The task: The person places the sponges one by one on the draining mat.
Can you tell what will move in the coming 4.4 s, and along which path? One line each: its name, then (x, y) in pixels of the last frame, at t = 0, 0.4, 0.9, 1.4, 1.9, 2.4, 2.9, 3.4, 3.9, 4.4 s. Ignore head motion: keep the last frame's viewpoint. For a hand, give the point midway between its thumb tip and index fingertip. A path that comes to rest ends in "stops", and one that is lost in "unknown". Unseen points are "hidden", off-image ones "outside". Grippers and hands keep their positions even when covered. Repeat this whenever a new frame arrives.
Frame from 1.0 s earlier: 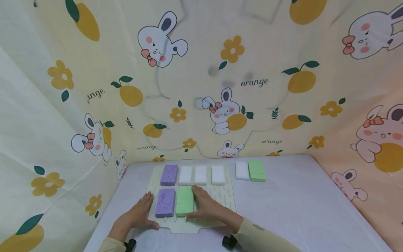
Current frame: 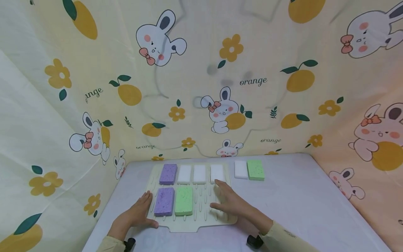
right hand: (216, 192) (227, 189) (240, 183) (250, 177) (256, 170) stops

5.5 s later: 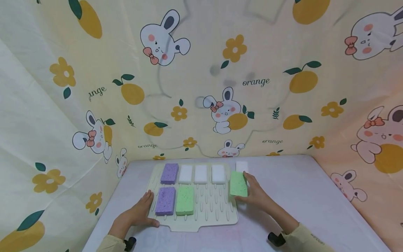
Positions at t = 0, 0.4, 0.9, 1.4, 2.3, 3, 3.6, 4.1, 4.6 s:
green sponge: (238, 185) (231, 191) (221, 197) (213, 199) (206, 199) stops
right hand: (243, 185) (235, 190) (225, 196) (217, 198) (210, 198) (208, 198) (208, 198) (215, 195) (227, 188)

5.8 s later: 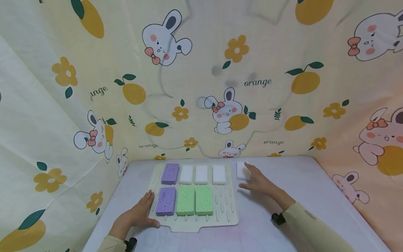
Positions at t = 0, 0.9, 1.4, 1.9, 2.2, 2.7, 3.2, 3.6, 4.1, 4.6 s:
white sponge: (242, 170) (242, 170) (243, 170) (243, 170) (243, 170) (242, 172) (241, 176) (240, 181) (236, 189) (232, 196)
right hand: (245, 174) (248, 171) (248, 171) (249, 171) (249, 171) (248, 173) (247, 176) (246, 181) (242, 190) (238, 196)

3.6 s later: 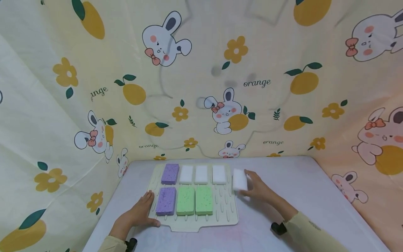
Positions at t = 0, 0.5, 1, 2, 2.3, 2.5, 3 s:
white sponge: (240, 181) (236, 189) (231, 196) (226, 200) stops
right hand: (245, 181) (242, 189) (237, 196) (231, 200) (231, 200) (231, 201) (245, 195)

